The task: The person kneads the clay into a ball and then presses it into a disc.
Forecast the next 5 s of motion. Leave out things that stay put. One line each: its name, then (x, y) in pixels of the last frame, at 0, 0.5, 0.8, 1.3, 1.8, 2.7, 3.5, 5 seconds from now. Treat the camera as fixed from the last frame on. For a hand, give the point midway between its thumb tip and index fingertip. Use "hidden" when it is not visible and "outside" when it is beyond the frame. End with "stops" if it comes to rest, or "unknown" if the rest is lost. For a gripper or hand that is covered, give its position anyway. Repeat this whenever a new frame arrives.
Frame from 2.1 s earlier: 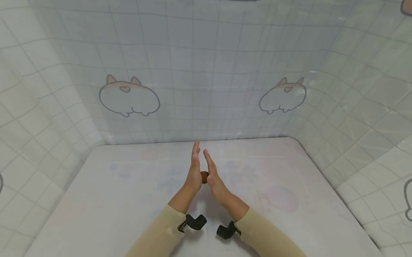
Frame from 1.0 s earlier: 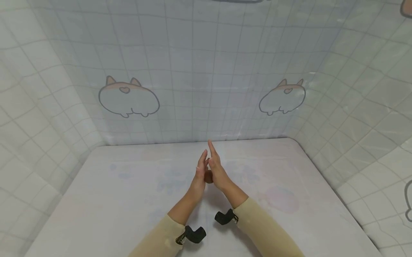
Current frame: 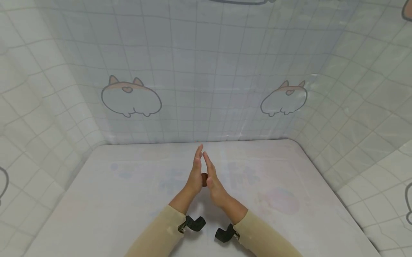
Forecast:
left hand: (193, 151) (193, 155) (187, 150) (198, 158) (199, 160) (199, 158) (185, 150) (191, 153)
right hand: (202, 166) (206, 156) (201, 162) (207, 158) (211, 154) (211, 152) (197, 161) (201, 160)

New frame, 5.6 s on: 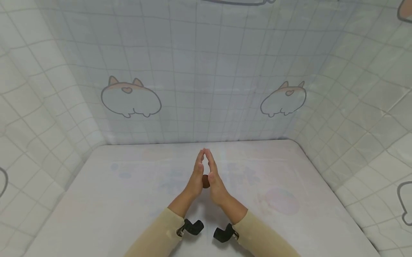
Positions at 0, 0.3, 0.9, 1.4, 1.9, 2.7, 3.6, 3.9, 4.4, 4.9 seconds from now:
left hand: (197, 156) (202, 161) (196, 159) (192, 154) (196, 159) (195, 161) (197, 159) (194, 160) (186, 154) (200, 163)
right hand: (204, 162) (209, 153) (208, 155) (203, 165) (206, 162) (206, 158) (210, 154) (205, 154) (198, 165) (210, 156)

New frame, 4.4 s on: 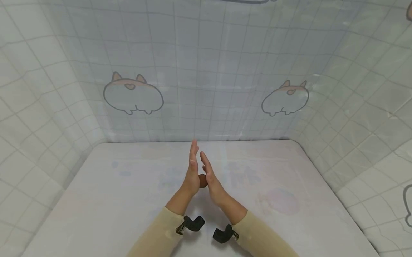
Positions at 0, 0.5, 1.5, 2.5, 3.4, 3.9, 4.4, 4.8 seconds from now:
brown clay ball: (203, 181) (211, 182) (207, 181) (208, 181) (213, 178) (208, 179) (212, 182) (213, 183)
left hand: (187, 151) (201, 160) (195, 152) (193, 152) (202, 156) (193, 150) (201, 159) (201, 161)
right hand: (200, 161) (212, 153) (206, 161) (207, 161) (210, 149) (205, 160) (213, 153) (210, 155)

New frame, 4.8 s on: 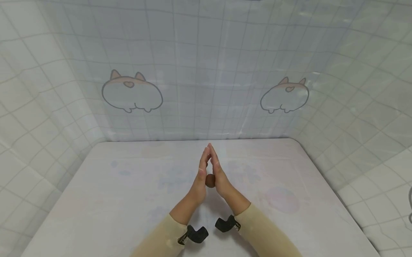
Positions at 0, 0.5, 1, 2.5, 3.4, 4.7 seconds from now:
brown clay ball: (210, 181) (204, 179) (212, 179) (209, 176) (203, 175) (203, 176)
left hand: (198, 159) (188, 148) (200, 158) (197, 153) (191, 146) (189, 147)
right hand: (208, 153) (205, 158) (213, 146) (206, 149) (201, 157) (202, 156)

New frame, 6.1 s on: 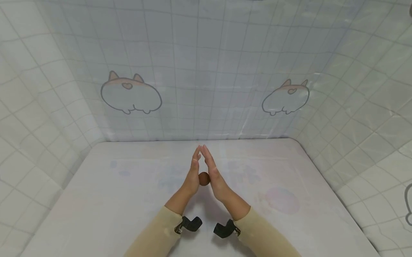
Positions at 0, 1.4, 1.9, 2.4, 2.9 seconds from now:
brown clay ball: (204, 178) (207, 181) (212, 181) (207, 183) (208, 184)
left hand: (190, 152) (196, 156) (202, 162) (195, 156) (197, 159)
right hand: (203, 156) (206, 160) (211, 150) (205, 161) (206, 158)

